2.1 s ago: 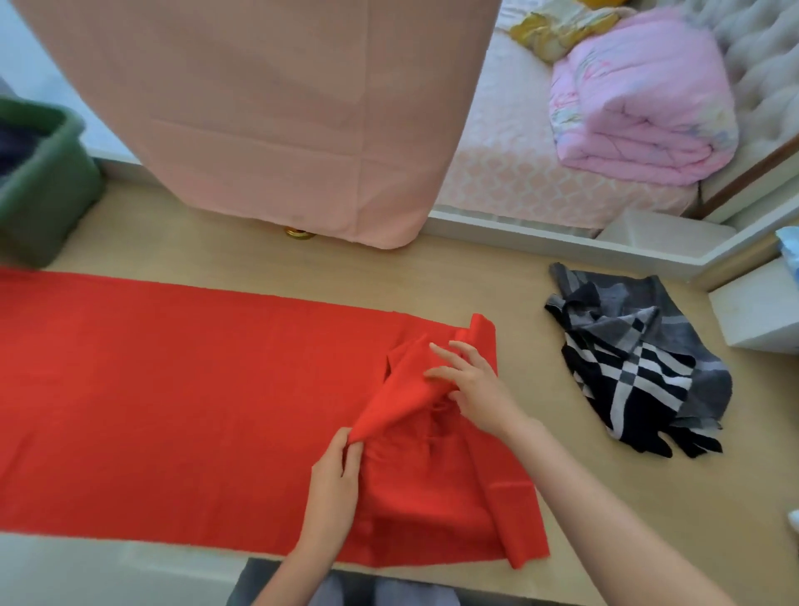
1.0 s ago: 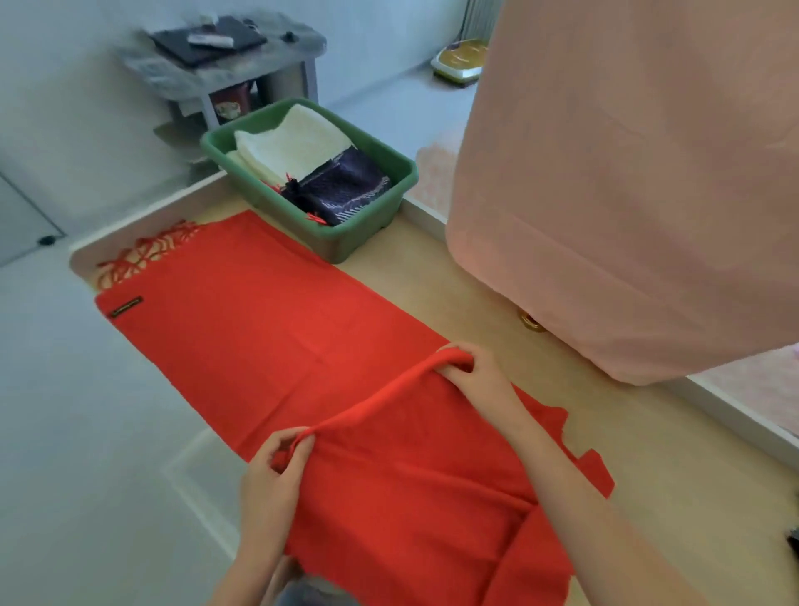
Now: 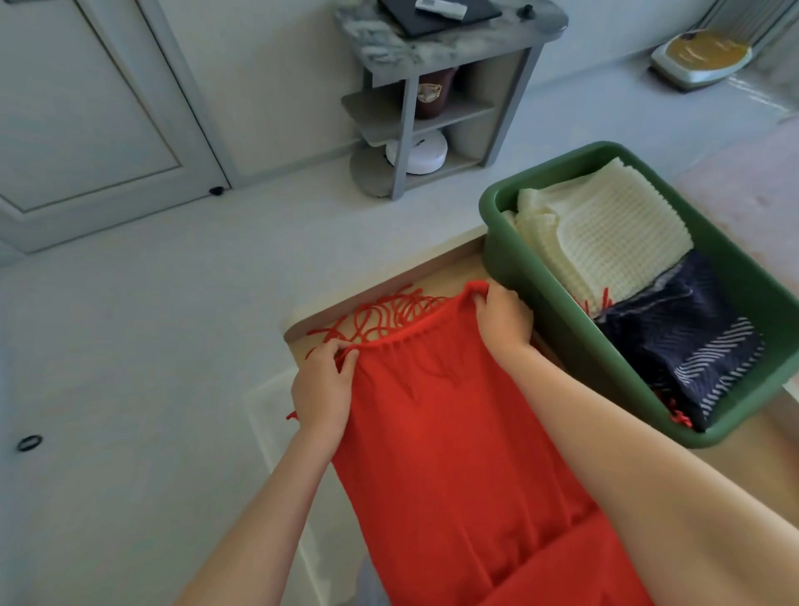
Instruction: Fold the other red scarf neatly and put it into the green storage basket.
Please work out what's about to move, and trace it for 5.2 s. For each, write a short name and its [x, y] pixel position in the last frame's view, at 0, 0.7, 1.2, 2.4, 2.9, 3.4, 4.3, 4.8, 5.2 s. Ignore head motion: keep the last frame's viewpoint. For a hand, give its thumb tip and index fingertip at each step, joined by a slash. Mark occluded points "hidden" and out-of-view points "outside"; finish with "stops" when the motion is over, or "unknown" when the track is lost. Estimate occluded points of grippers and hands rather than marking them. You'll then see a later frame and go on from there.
red fringed scarf: [462, 475] [477, 489] [504, 510] [557, 576] outside outside outside outside outside
left hand: [353, 344]/[350, 345] [455, 432]/[451, 391] [527, 510]/[530, 467] outside outside outside outside outside outside
right hand: [477, 290]/[476, 290] [486, 394]/[491, 357] [577, 575]/[570, 568] outside outside outside outside outside outside

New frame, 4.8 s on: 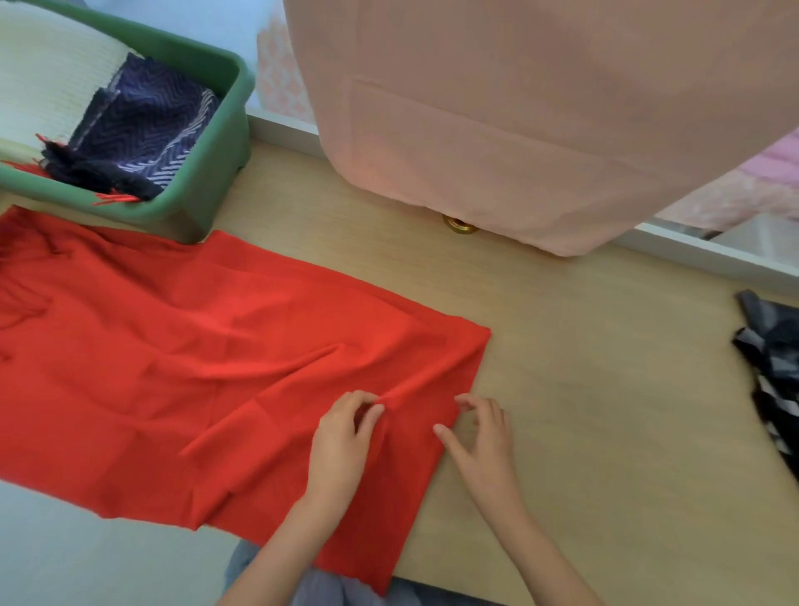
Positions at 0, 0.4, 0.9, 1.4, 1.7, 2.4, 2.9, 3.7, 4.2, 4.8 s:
red fringed scarf: [225, 381] [222, 387] [219, 392] [200, 388] [180, 387] [182, 403] [200, 416] [281, 429] [261, 424] [261, 408]
left hand: [380, 411]/[381, 407] [367, 405]/[372, 402] [381, 424]/[384, 408] [353, 419]/[370, 416] [347, 536]/[366, 486] [344, 504]/[342, 514] [410, 518]/[413, 525] [299, 424]/[304, 392] [221, 368]/[218, 333] [193, 307]/[203, 285]
right hand: [435, 428]/[452, 403] [440, 455]/[437, 456] [412, 509]/[432, 460] [380, 523]/[383, 526] [359, 541]/[381, 523] [461, 565]/[452, 566] [458, 601]/[467, 548] outside/[523, 555] [370, 441]/[379, 409] [341, 287]/[351, 275]

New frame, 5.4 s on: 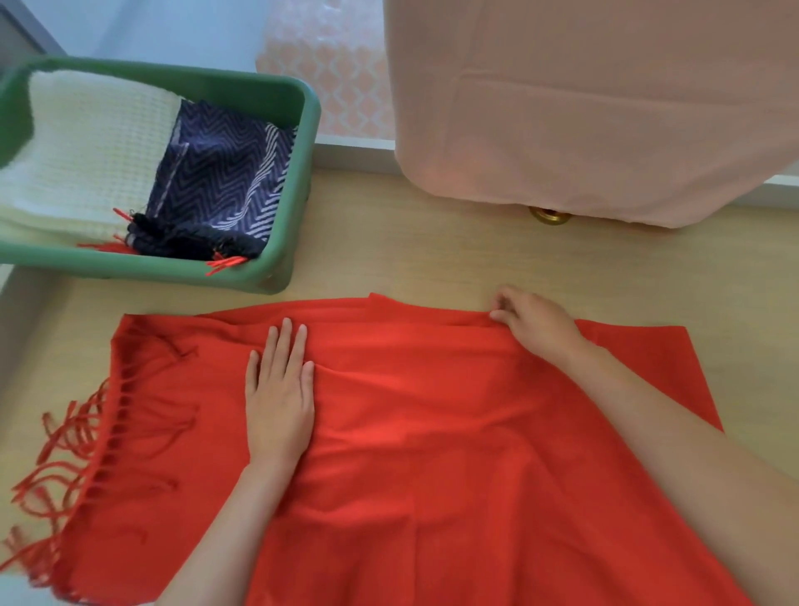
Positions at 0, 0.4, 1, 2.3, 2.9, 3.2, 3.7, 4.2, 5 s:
red fringed scarf: [387, 444] [404, 436] [401, 442] [395, 439] [395, 444] [392, 435] [393, 440] [386, 443] [375, 440]
left hand: [304, 364]/[297, 328] [315, 365]/[304, 327] [366, 375]/[358, 334] [397, 488]/[394, 455] [408, 486]/[407, 485] [401, 450]/[399, 454] [365, 433]/[366, 402] [339, 425]/[331, 380] [444, 433]/[438, 385]
right hand: [492, 313]/[495, 313] [537, 310]/[548, 309] [538, 329]/[540, 332] [536, 592]/[540, 556] [547, 492]/[543, 496] [490, 567]/[491, 533] [517, 573]/[510, 575] [677, 583]/[673, 592] [619, 534]/[631, 528]

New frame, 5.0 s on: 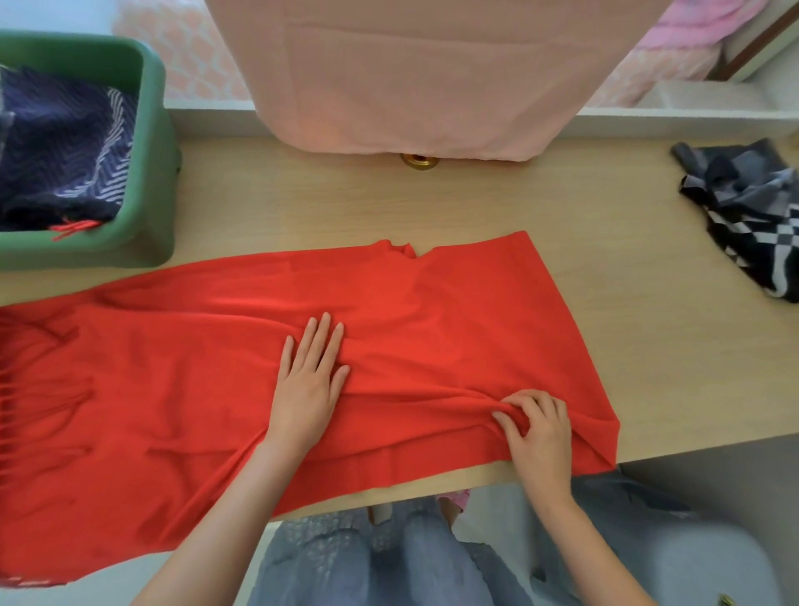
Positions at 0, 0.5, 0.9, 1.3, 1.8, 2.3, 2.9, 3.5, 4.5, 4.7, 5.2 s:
red fringed scarf: [281, 381] [287, 377] [291, 376] [301, 369] [304, 366] [314, 368] [321, 365] [314, 375] [379, 361] [386, 356] [404, 359]
left hand: [344, 364]/[335, 325] [341, 335]/[337, 309] [348, 327]/[338, 298] [353, 329]/[338, 296] [361, 330]/[337, 296] [362, 330]/[342, 296] [396, 413]/[374, 392] [358, 452]/[367, 417] [444, 396]/[419, 357] [455, 396]/[428, 350] [489, 386]/[455, 351]
right hand: [496, 414]/[503, 406] [486, 292]/[476, 273] [451, 239]/[453, 245] [440, 263]/[437, 258] [456, 244]/[461, 244] [523, 234]/[528, 230] [523, 400]/[528, 374] [594, 412]/[590, 404] [675, 436]/[684, 426] [634, 430]/[645, 419] [685, 426]/[694, 413]

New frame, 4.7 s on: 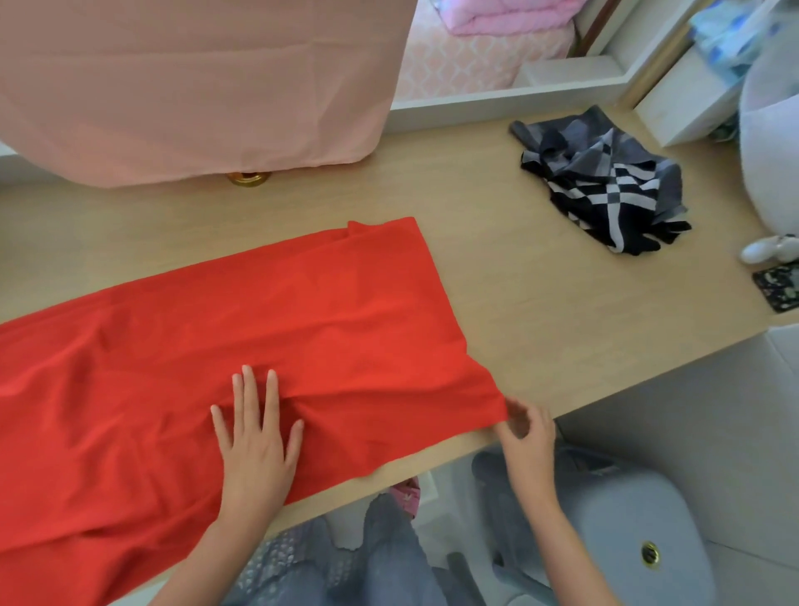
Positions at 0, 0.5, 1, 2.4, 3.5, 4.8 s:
red fringed scarf: [206, 394] [224, 393] [238, 388] [280, 362] [294, 354] [362, 321]
left hand: [296, 418]/[267, 375] [331, 400]/[304, 368] [341, 394]/[315, 361] [318, 236]/[319, 233] [308, 219]/[310, 218] [471, 242]/[483, 226]
right hand: [492, 411]/[501, 398] [535, 398]/[540, 383] [561, 396]/[562, 389] [431, 218]/[434, 214] [428, 196]/[441, 208] [515, 307]/[529, 300]

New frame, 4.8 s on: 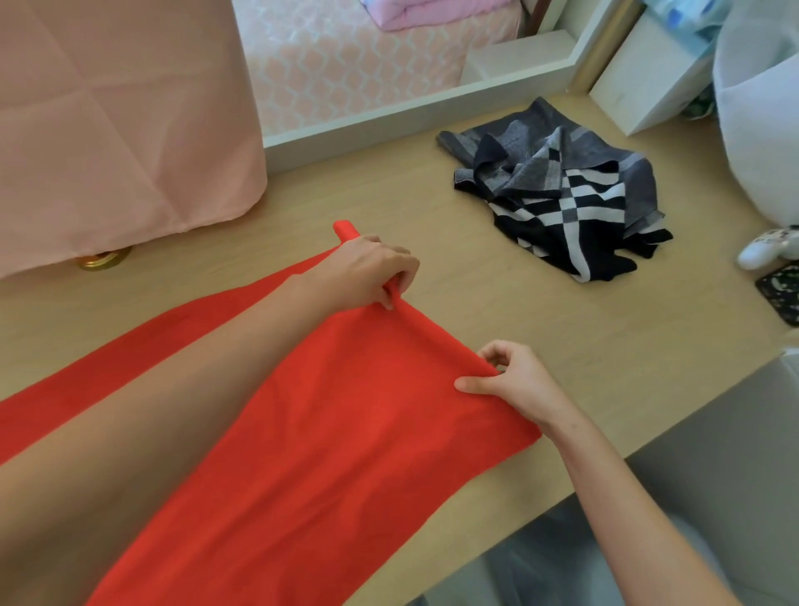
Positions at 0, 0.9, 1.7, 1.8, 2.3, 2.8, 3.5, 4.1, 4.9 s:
red fringed scarf: [243, 444] [285, 427] [292, 434] [290, 435] [208, 483] [190, 504] [169, 521] [212, 486] [134, 575]
left hand: [391, 303]/[401, 283] [392, 238]/[395, 222] [402, 238]/[399, 222] [409, 221]/[416, 199] [289, 355]/[286, 319] [257, 402]/[230, 359] [228, 413]/[212, 370] [350, 495]/[327, 444] [342, 442]/[306, 401]
right hand: [452, 387]/[472, 371] [513, 416]/[519, 415] [550, 420]/[557, 421] [552, 422]/[563, 424] [371, 411]/[383, 356] [381, 371]/[403, 323] [429, 313]/[451, 272] [562, 395]/[576, 392] [411, 443]/[397, 448]

